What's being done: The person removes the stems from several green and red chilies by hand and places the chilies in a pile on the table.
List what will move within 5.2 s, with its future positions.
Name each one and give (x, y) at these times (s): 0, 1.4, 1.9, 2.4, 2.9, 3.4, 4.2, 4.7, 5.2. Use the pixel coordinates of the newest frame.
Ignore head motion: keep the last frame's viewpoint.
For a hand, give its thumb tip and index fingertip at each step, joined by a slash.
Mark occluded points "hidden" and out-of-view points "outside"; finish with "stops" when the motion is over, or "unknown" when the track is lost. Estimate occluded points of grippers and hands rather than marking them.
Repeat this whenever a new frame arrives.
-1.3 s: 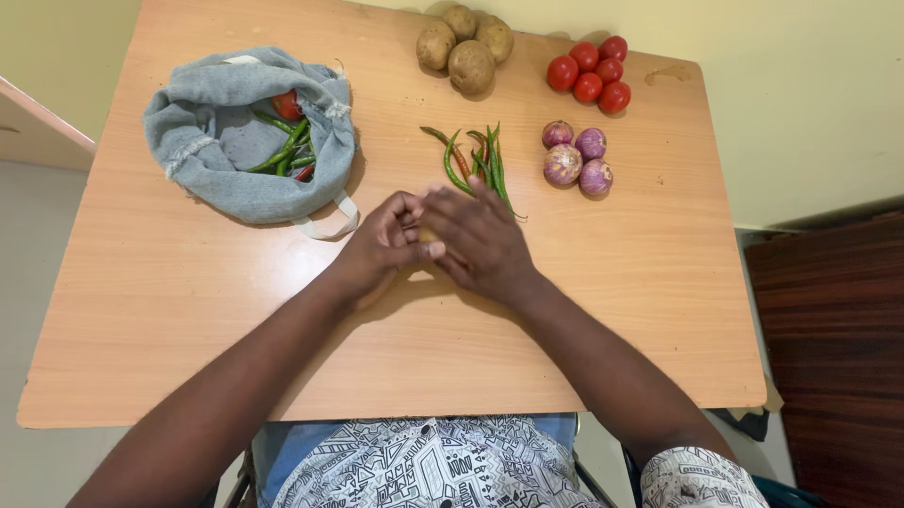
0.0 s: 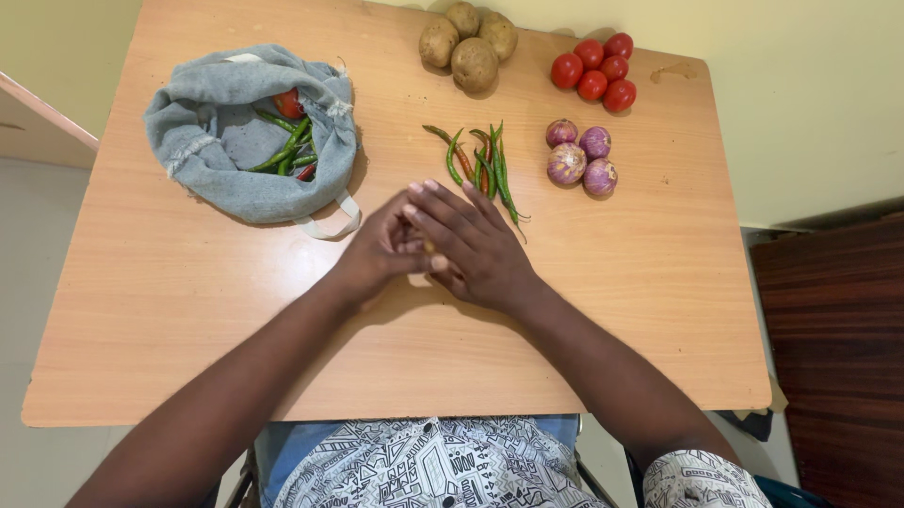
oblong yellow-brown potato: (429, 246) (426, 218) (413, 238) (433, 242) (442, 235) (427, 228) (405, 205) (420, 240) (426, 224)
left hand: (441, 264)/(440, 198) (429, 243)/(419, 193) (428, 254)/(427, 198) (435, 257)/(439, 214) (441, 259)/(448, 209) (430, 249)/(434, 201) (418, 235)/(411, 176) (433, 263)/(431, 201) (435, 256)/(430, 189)
right hand: (422, 261)/(413, 209) (430, 245)/(440, 177) (417, 263)/(407, 216) (428, 264)/(417, 208) (435, 264)/(445, 178) (434, 255)/(434, 191) (417, 266)/(409, 204) (421, 263)/(409, 209) (423, 253)/(431, 178)

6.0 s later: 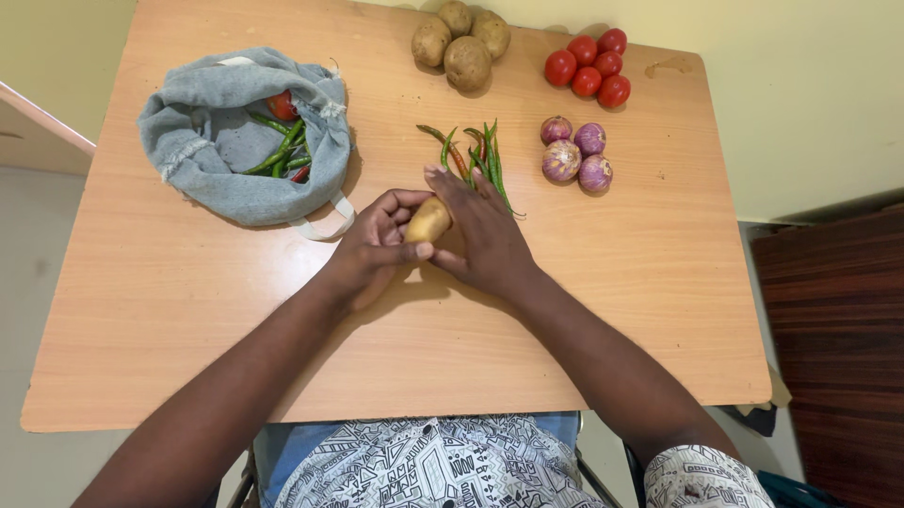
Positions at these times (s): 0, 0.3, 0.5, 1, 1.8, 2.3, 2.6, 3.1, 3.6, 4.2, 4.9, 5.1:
oblong yellow-brown potato: (428, 223) (434, 244) (414, 217) (436, 226) (433, 238) (429, 218) (425, 231) (427, 234) (437, 237) (437, 228) (430, 239) (442, 232)
left hand: (429, 247)/(432, 196) (441, 272)/(447, 212) (418, 236)/(423, 181) (423, 230)/(439, 195) (429, 252)/(437, 203) (422, 244)/(429, 184) (424, 246)/(435, 192) (432, 255)/(427, 203) (441, 257)/(440, 202) (436, 245)/(437, 200) (435, 250)/(435, 211) (436, 255)/(436, 206)
right hand: (426, 253)/(432, 175) (424, 263)/(418, 200) (418, 252)/(419, 181) (419, 247)/(432, 176) (429, 263)/(424, 190) (425, 243)/(439, 168) (431, 239)/(419, 196) (426, 262)/(415, 197) (426, 259)/(420, 199) (429, 248)/(433, 198) (427, 254)/(417, 205) (424, 256)/(438, 182)

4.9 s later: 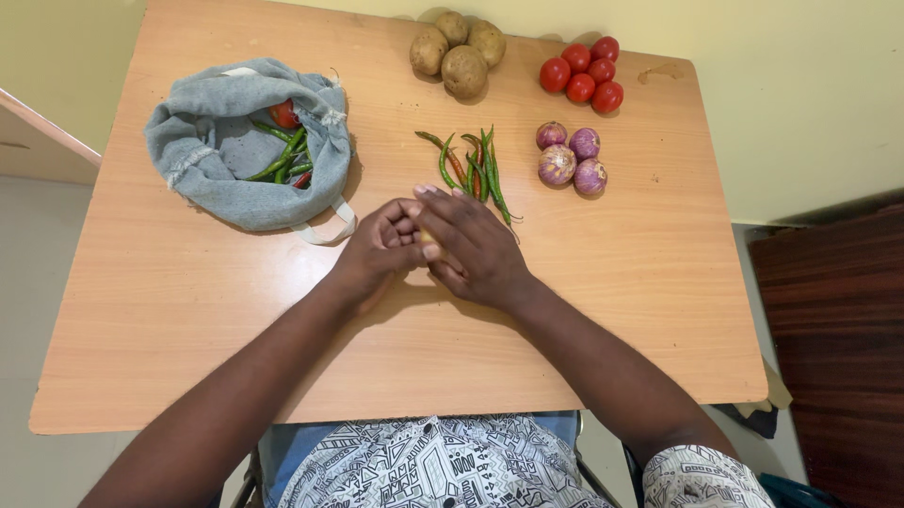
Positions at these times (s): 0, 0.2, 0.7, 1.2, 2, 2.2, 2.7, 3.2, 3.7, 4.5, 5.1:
oblong yellow-brown potato: (428, 240) (440, 232) (425, 218) (404, 210) (416, 228) (431, 248) (422, 227) (427, 218) (405, 202) (414, 219) (428, 246)
left hand: (433, 250)/(433, 212) (434, 256)/(434, 207) (422, 239)/(421, 196) (413, 232)/(407, 190) (428, 253)/(423, 205) (437, 270)/(435, 211) (435, 260)/(417, 192) (432, 252)/(419, 180) (414, 231)/(402, 174) (428, 258)/(406, 191) (439, 272)/(425, 206)
right hand: (425, 254)/(415, 205) (423, 257)/(436, 183) (431, 247)/(434, 178) (415, 252)/(414, 199) (418, 252)/(413, 212) (426, 270)/(414, 232) (420, 262)/(421, 190) (425, 249)/(433, 175) (424, 238)/(427, 180) (429, 246)/(424, 187) (425, 262)/(409, 221)

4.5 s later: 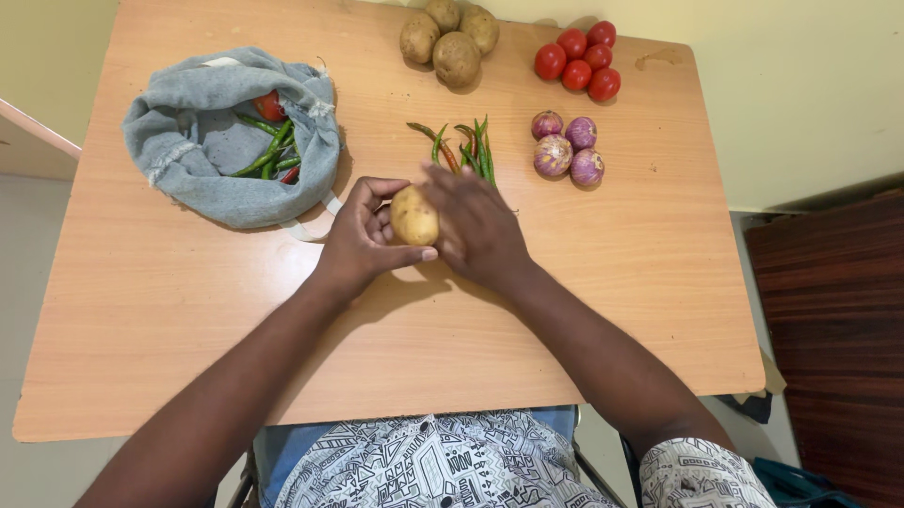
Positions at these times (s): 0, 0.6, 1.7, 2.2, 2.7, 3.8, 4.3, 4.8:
oblong yellow-brown potato: (414, 216) (427, 243) (425, 244) (436, 227) (425, 221) (420, 219) (405, 219) (420, 210)
left hand: (428, 255)/(406, 188) (439, 269)/(424, 203) (433, 261)/(423, 206) (434, 260)/(431, 207) (428, 252)/(420, 200) (412, 226)/(418, 197) (432, 234)/(407, 215) (422, 223)/(409, 191)
right hand: (429, 243)/(424, 183) (424, 259)/(409, 218) (420, 258)/(403, 212) (419, 257)/(432, 174) (420, 244)/(421, 186) (429, 240)/(428, 182) (427, 243)/(425, 192) (433, 232)/(441, 186)

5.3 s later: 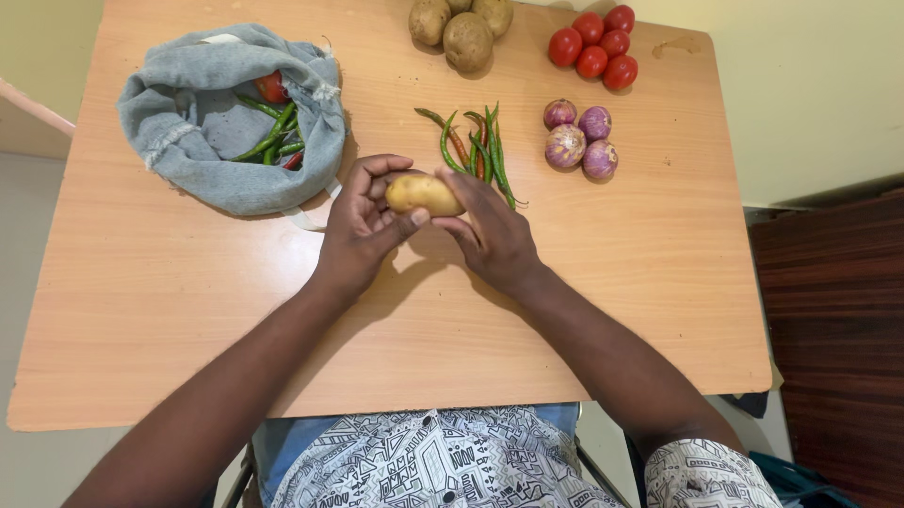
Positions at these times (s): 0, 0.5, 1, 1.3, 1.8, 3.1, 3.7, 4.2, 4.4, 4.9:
oblong yellow-brown potato: (424, 195) (419, 190) (425, 188) (420, 193) (418, 188) (431, 196) (425, 197) (497, 69) outside outside
left hand: (418, 214)/(405, 169) (411, 210)/(399, 162) (417, 215)/(399, 165) (416, 211)/(406, 166) (415, 208)/(410, 167) (421, 204)/(414, 187) (426, 223)/(418, 173) (412, 190)/(395, 153) (410, 188)/(396, 157) (188, 54)/(144, 32)
right hand: (432, 220)/(448, 168) (437, 218)/(442, 163) (433, 216)/(442, 163) (431, 226)/(438, 166) (435, 214)/(440, 166) (441, 221)/(453, 164) (432, 229)/(435, 161) (490, 97)/(517, 42) outside outside

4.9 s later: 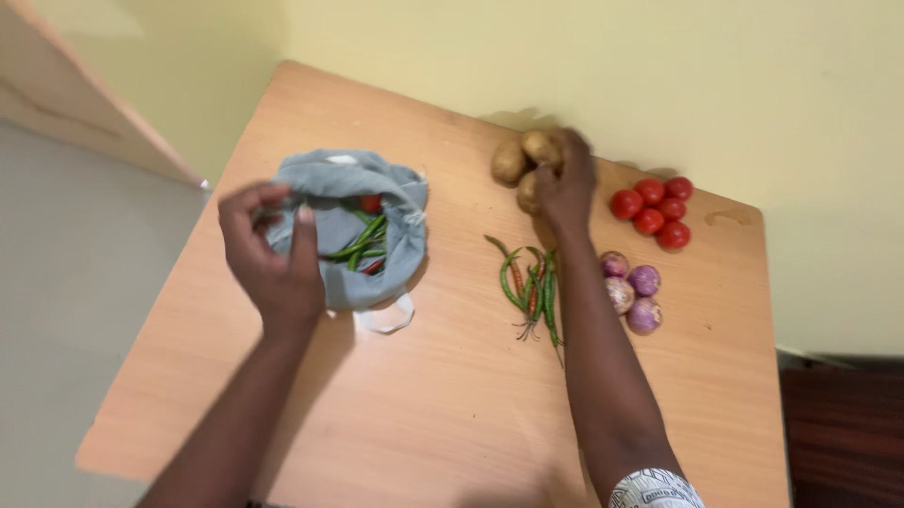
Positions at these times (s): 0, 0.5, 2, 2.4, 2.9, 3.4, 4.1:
red tomato: (370, 203) (360, 211) (482, 283) (487, 341) (480, 351) (476, 352) (472, 365)
light blue denim bag: (347, 229) (330, 246) (349, 288) stops
left hand: (307, 212)/(280, 195) (288, 245)/(286, 205) (382, 302)/(387, 277) (478, 380)/(491, 364) (474, 376)/(477, 358) (475, 396)/(472, 353) (469, 373)/(475, 352)
right hand: (548, 167)/(560, 131) (347, 256)/(320, 237) (464, 345)/(478, 281) (471, 393)/(485, 366) (469, 405)/(485, 362) (471, 406)/(481, 364) (458, 413)/(477, 376)

